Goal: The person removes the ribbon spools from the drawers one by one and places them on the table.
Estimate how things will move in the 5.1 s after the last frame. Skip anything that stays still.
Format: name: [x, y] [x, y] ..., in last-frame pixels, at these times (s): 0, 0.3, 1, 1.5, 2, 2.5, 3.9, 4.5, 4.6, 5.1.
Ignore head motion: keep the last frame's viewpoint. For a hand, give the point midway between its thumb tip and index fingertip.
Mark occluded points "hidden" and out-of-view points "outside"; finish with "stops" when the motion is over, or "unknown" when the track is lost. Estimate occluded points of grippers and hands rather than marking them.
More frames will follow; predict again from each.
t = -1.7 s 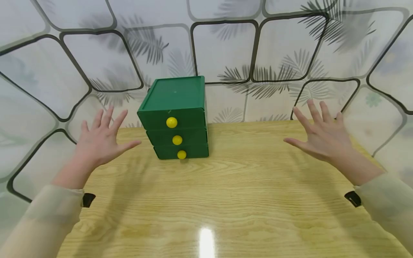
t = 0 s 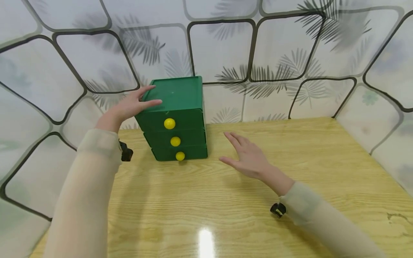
green drawer with yellow knob: [170, 120] [170, 120] [170, 120] [170, 120] [170, 120] [171, 119] [168, 128] [166, 135] [165, 136] [163, 139]
right hand: [222, 144] [215, 146] [193, 146] [178, 139] [167, 132] [164, 126] [161, 140] [158, 150] [158, 151] [156, 155]

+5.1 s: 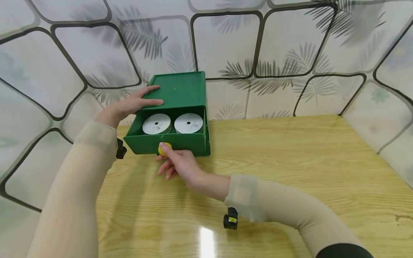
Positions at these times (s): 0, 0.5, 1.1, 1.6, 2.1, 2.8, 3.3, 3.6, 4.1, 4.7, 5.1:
right hand: [158, 153] [156, 161] [155, 163] [173, 163] [195, 160] [226, 130] [222, 107] [205, 100] [171, 108] [148, 122] [148, 126]

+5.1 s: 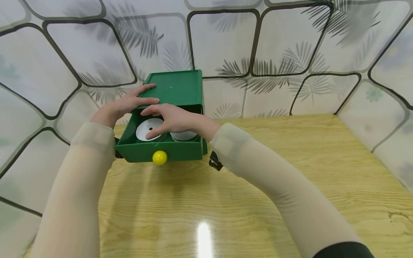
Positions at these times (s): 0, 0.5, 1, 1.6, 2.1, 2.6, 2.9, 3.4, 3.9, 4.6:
white ribbon spool: [150, 130] [150, 130] [149, 133] [148, 130] [155, 126] [163, 114] [172, 106] [203, 93] [227, 98] [238, 117]
right hand: [144, 125] [146, 128] [148, 132] [147, 130] [153, 125] [163, 114] [171, 106] [203, 95] [227, 100] [237, 118]

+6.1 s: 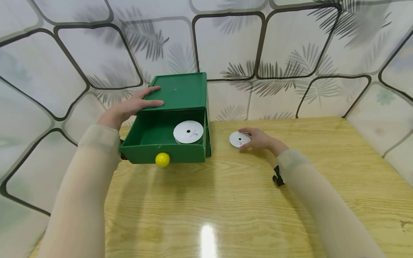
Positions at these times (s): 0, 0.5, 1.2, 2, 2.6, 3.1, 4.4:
white ribbon spool: [188, 132] [188, 132] [188, 132] [188, 132] [188, 132] [187, 133] [172, 135]
right hand: [239, 139] [240, 130] [232, 119] [191, 115] [178, 127] [180, 134] [169, 129]

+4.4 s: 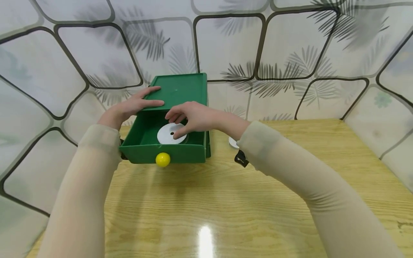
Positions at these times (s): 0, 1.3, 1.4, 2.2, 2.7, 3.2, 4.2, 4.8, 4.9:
white ribbon spool: [172, 134] [172, 136] [172, 136] [171, 129] [180, 121] [206, 112] [262, 135] [270, 139] [269, 139]
right hand: [170, 129] [174, 134] [173, 134] [173, 129] [182, 121] [208, 114] [263, 136] [269, 139] [268, 139]

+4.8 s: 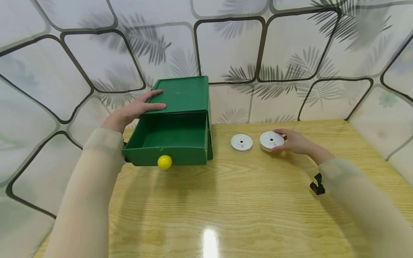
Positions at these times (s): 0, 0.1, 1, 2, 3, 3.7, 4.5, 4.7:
green drawer with yellow knob: [166, 149] [166, 149] [166, 149] [166, 149] [166, 149] [166, 148] [167, 144] [170, 139]
right hand: [272, 140] [271, 140] [266, 143] [246, 151] [169, 177] [159, 163] [160, 158] [164, 152]

